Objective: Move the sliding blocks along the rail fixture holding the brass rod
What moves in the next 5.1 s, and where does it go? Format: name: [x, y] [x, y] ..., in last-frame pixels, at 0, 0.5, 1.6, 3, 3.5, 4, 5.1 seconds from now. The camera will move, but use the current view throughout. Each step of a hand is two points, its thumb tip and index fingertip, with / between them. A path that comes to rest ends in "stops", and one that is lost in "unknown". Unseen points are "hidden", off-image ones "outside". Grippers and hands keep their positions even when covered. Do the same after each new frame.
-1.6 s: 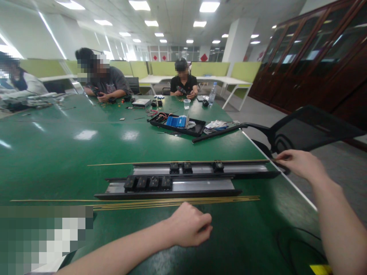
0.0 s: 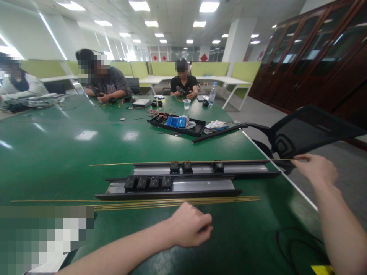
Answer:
right hand: [291, 158]/[295, 159] [290, 158]/[299, 159] [298, 158]/[319, 157] [300, 163]/[312, 160] unknown

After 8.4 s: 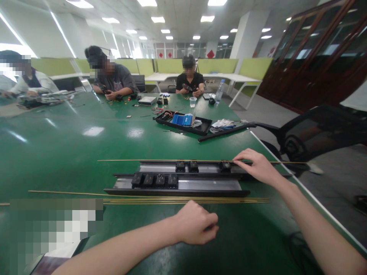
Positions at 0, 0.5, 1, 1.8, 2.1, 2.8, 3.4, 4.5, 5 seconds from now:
right hand: [235, 161]/[235, 163] [238, 162]/[237, 163] [239, 162]/[238, 163] [241, 162]/[241, 164] [242, 162]/[242, 164] [244, 162]/[244, 163] [244, 162]/[245, 163] [248, 162]/[248, 163] [249, 162]/[250, 163]

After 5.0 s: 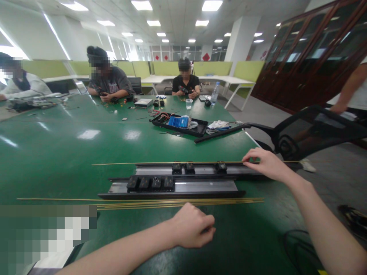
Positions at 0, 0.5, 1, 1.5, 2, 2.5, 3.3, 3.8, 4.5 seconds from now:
right hand: [244, 162]/[244, 163] [245, 162]/[245, 163] [245, 162]/[245, 163] [246, 162]/[246, 163] [248, 162]/[248, 163] [250, 162]/[249, 163] [254, 163]/[253, 163] stops

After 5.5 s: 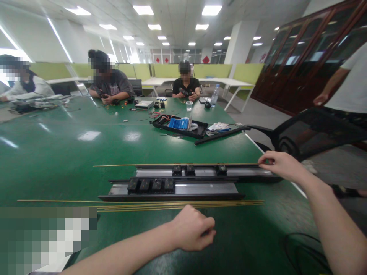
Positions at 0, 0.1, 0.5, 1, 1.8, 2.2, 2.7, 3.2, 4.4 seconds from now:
right hand: [260, 165]/[260, 165] [261, 165]/[261, 165] [263, 165]/[264, 165] [265, 164]/[266, 164] [269, 164]/[271, 164] [274, 164]/[277, 162] [274, 162]/[276, 161] [278, 160]/[282, 162] [296, 161]/[296, 160]

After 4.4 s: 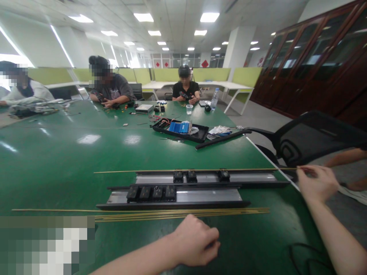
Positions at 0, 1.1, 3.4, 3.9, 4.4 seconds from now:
right hand: [301, 167]/[301, 166] [301, 166]/[314, 162] unknown

